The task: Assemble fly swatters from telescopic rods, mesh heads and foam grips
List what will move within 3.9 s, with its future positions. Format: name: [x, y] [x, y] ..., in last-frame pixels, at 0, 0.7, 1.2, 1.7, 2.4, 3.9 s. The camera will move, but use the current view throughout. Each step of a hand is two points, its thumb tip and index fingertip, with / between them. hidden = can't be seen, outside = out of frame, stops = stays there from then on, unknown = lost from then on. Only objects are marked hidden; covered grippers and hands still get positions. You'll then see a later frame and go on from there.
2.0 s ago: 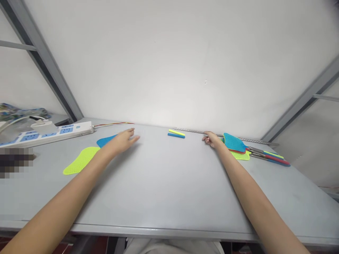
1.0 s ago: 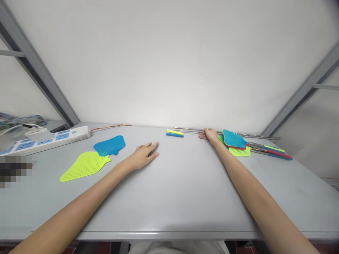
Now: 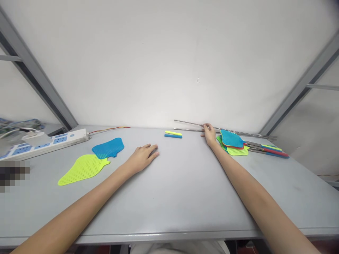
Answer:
silver telescopic metal rod: [220, 128] [220, 128] [222, 126] [221, 128] [214, 130] [210, 145]
left hand: [159, 153]/[160, 148] [158, 154]/[159, 147] [159, 153]/[160, 148] [158, 152]/[159, 149] [162, 150]/[164, 136] [156, 146]/[149, 151]
right hand: [205, 126]/[203, 125] [205, 125]/[202, 122] [202, 126]/[200, 123] [202, 125]/[200, 123] [185, 128]/[180, 122] [172, 138]/[165, 153]

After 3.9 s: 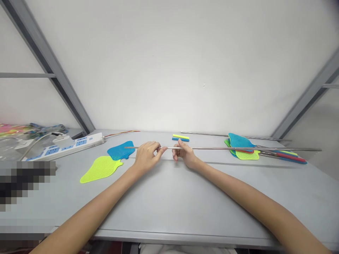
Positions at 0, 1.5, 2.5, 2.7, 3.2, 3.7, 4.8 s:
silver telescopic metal rod: [218, 148] [229, 168] [226, 163] [227, 163] [227, 161] [223, 163] [229, 163]
left hand: [166, 148]/[159, 153] [173, 164]/[167, 171] [171, 165]/[171, 170] [172, 165]/[171, 169] [171, 166]/[171, 169] [170, 165]/[171, 168] [174, 163]/[172, 169]
right hand: [180, 141]/[174, 156] [181, 160]/[180, 178] [181, 160]/[180, 177] [181, 160]/[180, 176] [181, 159]/[180, 176] [180, 161]/[177, 173] [180, 161]/[178, 172]

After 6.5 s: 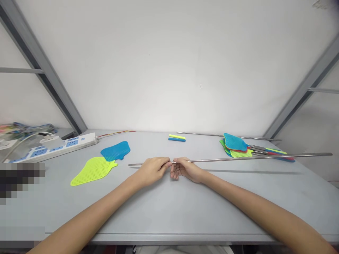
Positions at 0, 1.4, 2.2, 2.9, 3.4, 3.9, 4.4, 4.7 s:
silver telescopic metal rod: [226, 159] [229, 162] [229, 162] [229, 166] [217, 163] [217, 160] stops
left hand: [170, 163]/[167, 171] [173, 164]/[169, 173] [173, 164]/[169, 172] [170, 162]/[160, 166] [170, 159]/[158, 168] [169, 159]/[160, 169] stops

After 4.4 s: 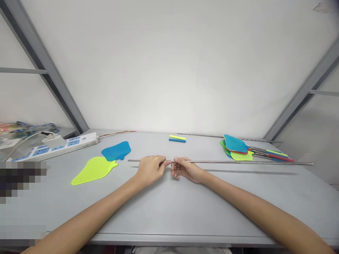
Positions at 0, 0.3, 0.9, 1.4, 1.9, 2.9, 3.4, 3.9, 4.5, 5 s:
silver telescopic metal rod: [218, 162] [219, 162] [229, 169] [231, 174] [232, 175] [230, 170] [223, 163] [223, 164] [224, 165] [230, 166]
left hand: [169, 160]/[161, 169] [168, 160]/[162, 169] [169, 159]/[162, 169] [170, 159]/[164, 169] [169, 160]/[165, 168] [171, 159]/[165, 169] [171, 161]/[170, 169] [169, 162]/[170, 169] [168, 162]/[170, 169] [171, 160]/[166, 167]

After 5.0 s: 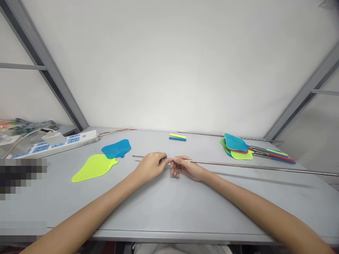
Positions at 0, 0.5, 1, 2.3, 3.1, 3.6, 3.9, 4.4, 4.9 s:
silver telescopic metal rod: [230, 164] [222, 165] [228, 167] stops
left hand: [171, 158]/[166, 165] [167, 157]/[153, 166] [169, 157]/[154, 167] [169, 158]/[156, 167] [169, 158]/[156, 166] [169, 159]/[157, 168] stops

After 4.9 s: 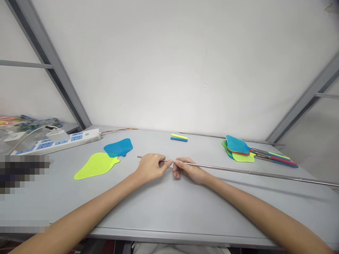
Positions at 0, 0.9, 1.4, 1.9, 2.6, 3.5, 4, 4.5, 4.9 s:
silver telescopic metal rod: [232, 169] [232, 170] [232, 168] [232, 168] [228, 165] stops
left hand: [172, 162]/[161, 169] [171, 160]/[161, 170] [171, 161]/[162, 170] [172, 160]/[164, 169] [172, 158]/[169, 163] [171, 157]/[169, 164] [176, 170]/[176, 159] [177, 174]/[177, 159] [173, 169]/[177, 159]
right hand: [177, 161]/[175, 172] [177, 161]/[174, 172] [177, 162]/[174, 172] [177, 161]/[174, 170] [179, 157]/[177, 167] [179, 157]/[178, 168] [181, 155]/[179, 165] stops

